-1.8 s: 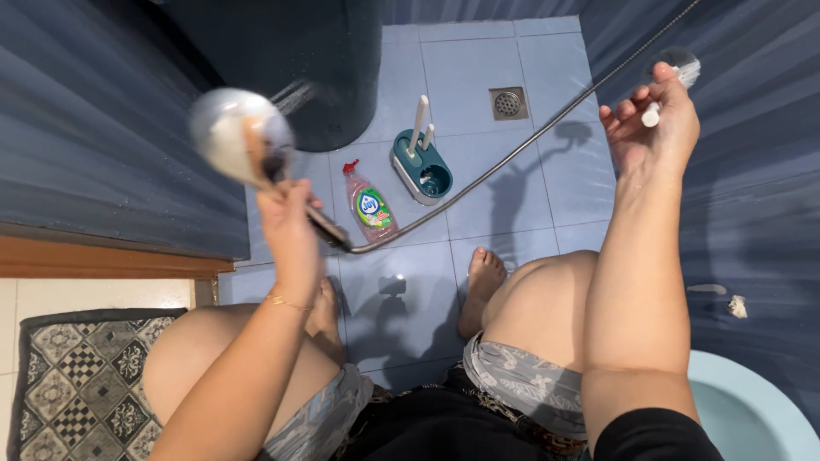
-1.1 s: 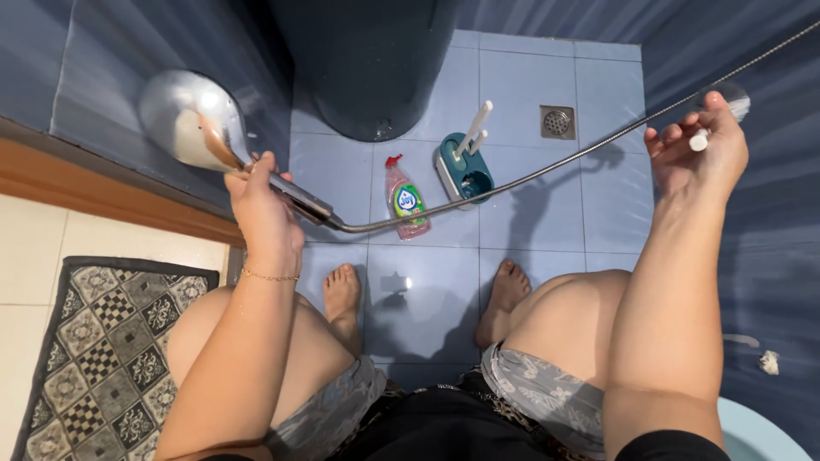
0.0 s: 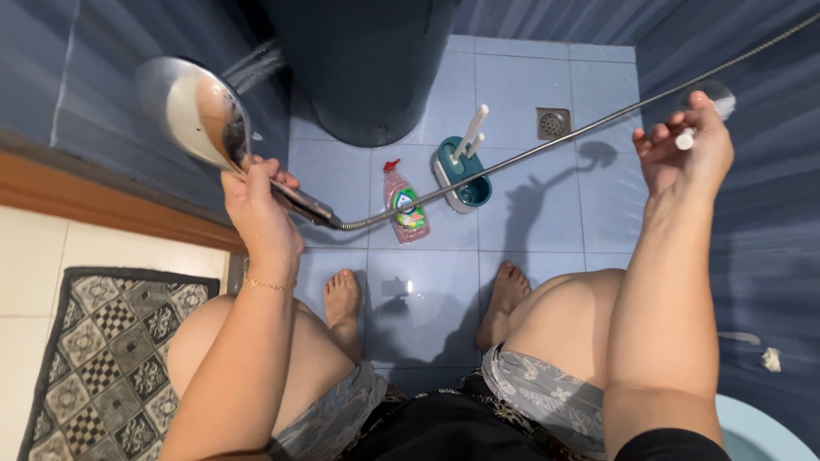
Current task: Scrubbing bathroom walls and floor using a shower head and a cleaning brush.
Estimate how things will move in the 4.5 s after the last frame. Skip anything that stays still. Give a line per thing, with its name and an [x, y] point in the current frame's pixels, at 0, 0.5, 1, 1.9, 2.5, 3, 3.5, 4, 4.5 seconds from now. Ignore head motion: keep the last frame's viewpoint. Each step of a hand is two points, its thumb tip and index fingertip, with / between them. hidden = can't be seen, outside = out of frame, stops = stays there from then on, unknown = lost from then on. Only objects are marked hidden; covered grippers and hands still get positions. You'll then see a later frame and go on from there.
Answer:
chrome shower head: [220, 138] [318, 104] [420, 84] [413, 64] [325, 56] [177, 93] [176, 98] [188, 94] [206, 118]
white cleaning brush: [702, 122] [724, 134] [761, 170] [764, 170] [757, 162] [740, 148] [718, 134] stops
left hand: [267, 162]/[257, 164] [355, 144]/[344, 134] [441, 132]/[431, 122] [440, 111]/[426, 110] [365, 104]/[344, 109] [240, 116]/[222, 118] [232, 123]/[221, 123] [244, 121]/[231, 122] [246, 131]/[234, 142]
right hand: [701, 94]/[693, 116] [726, 104]/[715, 128] [769, 144]/[770, 140] [775, 148]/[785, 133] [769, 143]/[779, 124] [761, 121]/[751, 127] [728, 115]/[729, 102] [727, 114]/[726, 106] [722, 121]/[735, 101]

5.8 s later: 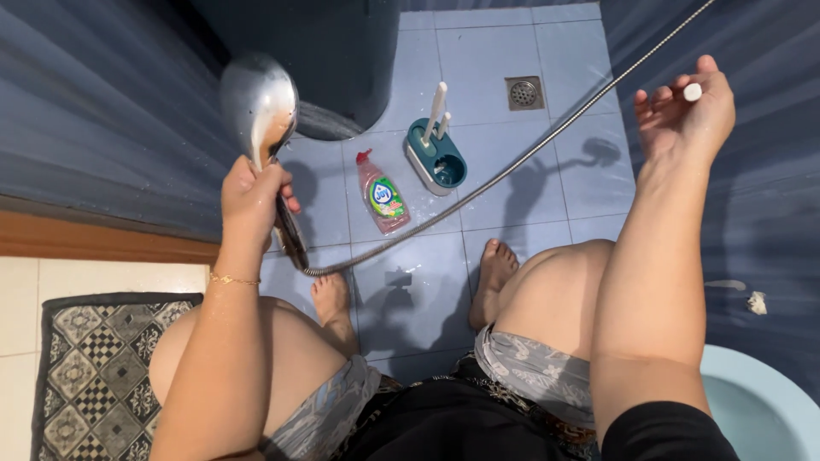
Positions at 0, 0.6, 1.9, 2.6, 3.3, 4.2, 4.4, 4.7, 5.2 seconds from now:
chrome shower head: [261, 134] [337, 67] outside outside outside outside outside outside outside
white cleaning brush: [693, 92] [696, 99] [769, 148] [772, 148] [772, 147] stops
left hand: [283, 170]/[278, 172] [361, 115]/[340, 121] [487, 15]/[480, 4] [487, 8]/outside [498, 34]/[489, 22] [459, 12]/outside [463, 18]/outside [478, 36]/[473, 19] [480, 54]/[474, 39]
right hand: [700, 72]/[706, 54] [708, 75]/[711, 58] [785, 99]/[782, 91] [800, 96]/[789, 92] [797, 93]/[785, 89] [799, 92]/[782, 94] [796, 92]/[785, 89] [799, 92]/[785, 89] [793, 90]/[784, 86]

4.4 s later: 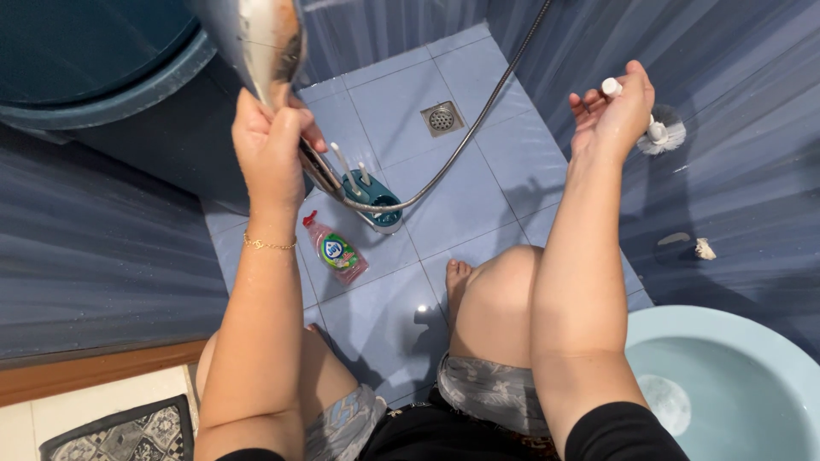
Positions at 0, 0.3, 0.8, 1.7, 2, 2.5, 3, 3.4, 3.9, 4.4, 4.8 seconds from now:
chrome shower head: [266, 64] [294, 68] [313, 79] [329, 77] [337, 77] [331, 78] [334, 79] [309, 65] [206, 94] [178, 163] [331, 171]
white cleaning brush: [641, 113] [641, 113] [638, 111] [639, 112] [638, 112] [638, 111] [636, 111] [636, 111] [618, 103] [527, 96] [425, 129]
left hand: [298, 110]/[287, 95] [316, 119]/[307, 107] [327, 131]/[317, 121] [331, 129]/[324, 121] [336, 132]/[334, 120] [332, 130]/[325, 126] [331, 133]/[320, 133] [326, 110]/[318, 100] [251, 142]/[239, 130] [226, 204]/[212, 201] [358, 211]/[351, 200]
right hand: [636, 67]/[630, 65] [637, 66]/[630, 66] [632, 66]/[628, 63] [631, 68]/[630, 61] [631, 66]/[629, 62] [628, 68]/[630, 59] [626, 69]/[627, 59] [631, 66]/[624, 64] [601, 72]/[605, 55] [521, 74]/[512, 71] [427, 94]/[407, 135]

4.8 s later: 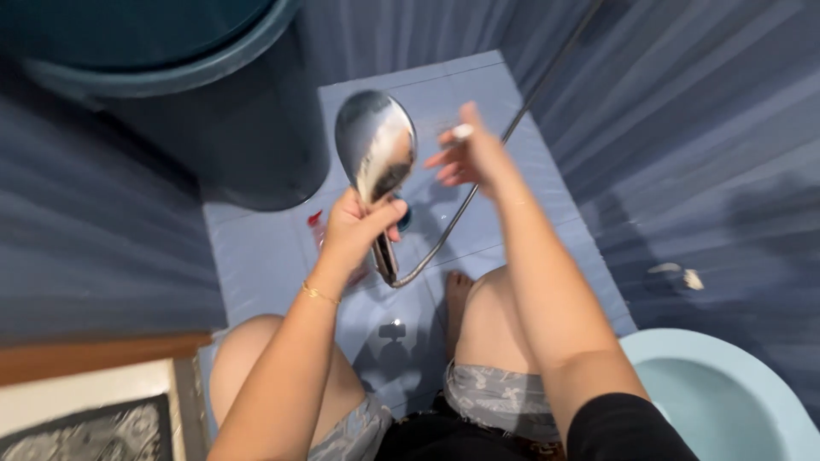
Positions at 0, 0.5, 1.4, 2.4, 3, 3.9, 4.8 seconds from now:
chrome shower head: [377, 164] [430, 153] [458, 171] [419, 206] [421, 218] [264, 227] [257, 228]
white cleaning brush: [461, 136] [453, 203] [447, 232] hidden hidden [277, 295] [286, 275]
teal and white brush holder: [402, 215] [402, 215] [402, 215] [402, 215] [402, 215] [378, 204] [370, 177]
left hand: [399, 205]/[391, 194] [454, 183]/[434, 168] [458, 205]/[446, 208] [417, 237]/[402, 237] [404, 252]/[391, 253] [280, 268]/[280, 277] [273, 266]/[278, 275]
right hand: [470, 103]/[442, 140] [428, 165]/[425, 172] [514, 66]/[520, 58] outside [469, 161]/[483, 163] [391, 243]/[400, 235] [376, 299]/[388, 291]

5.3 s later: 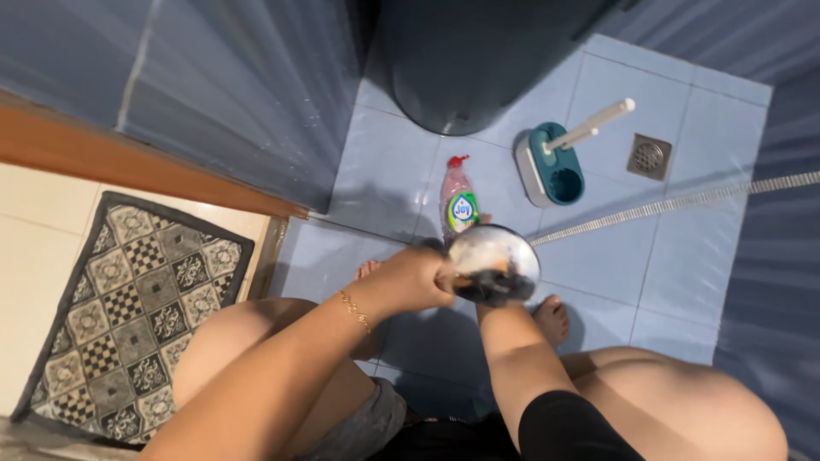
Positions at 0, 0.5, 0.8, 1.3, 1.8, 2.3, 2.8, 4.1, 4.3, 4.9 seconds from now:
chrome shower head: [489, 266] [483, 280] [476, 279] [489, 283] [516, 245] [551, 271] [553, 273] [548, 292] [548, 296] [553, 285]
pink Joy dish soap bottle: [460, 205] [436, 208] [402, 157] [447, 188] [581, 207] [709, 209] [703, 264] [569, 189] [517, 199] [552, 185]
left hand: [446, 300]/[438, 294] [436, 304]/[431, 299] [428, 308]/[426, 299] [440, 312]/[438, 300] [474, 284]/[468, 272] [499, 297]/[498, 289] [500, 300]/[501, 289] [491, 312]/[490, 300] [492, 313]/[492, 304] [497, 309]/[495, 297]
right hand: [449, 235]/[468, 223] [444, 229]/[463, 205] [418, 184]/[431, 160] [457, 209]/[474, 187] [595, 231]/[609, 201] [703, 228]/[740, 213] [697, 274]/[727, 258] [570, 207]/[606, 173] [532, 211]/[548, 185] [560, 207]/[576, 162]

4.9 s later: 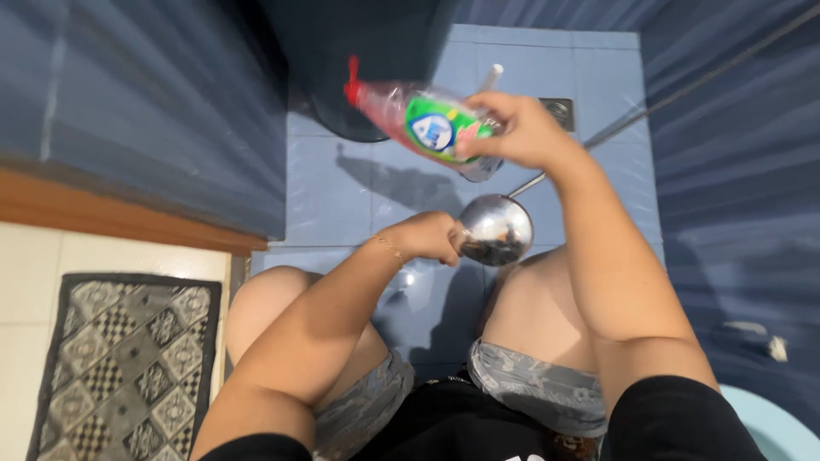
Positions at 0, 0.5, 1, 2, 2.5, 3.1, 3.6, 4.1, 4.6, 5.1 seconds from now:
chrome shower head: [492, 230] [484, 190] [471, 181] [483, 166] [450, 149] [322, 94] [275, 74] [336, 67] [269, 79] [261, 90]
white cleaning brush: hidden [431, 241] [444, 233] [469, 219] [444, 219] [463, 205] [411, 315] [438, 276] [512, 256] [502, 266]
pink Joy dish soap bottle: [429, 124] [714, 128] [663, 243] [636, 275] stops
left hand: [452, 267]/[448, 256] [464, 228]/[454, 225] [472, 218]/[454, 218] [481, 207]/[461, 207] [459, 191]/[442, 199] [376, 116]/[373, 137] [325, 76]/[324, 94] [365, 88]/[359, 99] [317, 103]/[315, 107] [306, 108]/[299, 121]
right hand: [462, 153]/[465, 114] [683, 166]/[692, 139] [625, 241]/[647, 243] [572, 190]/[560, 186] [443, 207]/[438, 206] [473, 226]/[469, 200] [402, 314]/[408, 321] [448, 300]/[448, 306] [502, 282]/[514, 274] [476, 293]/[473, 304]

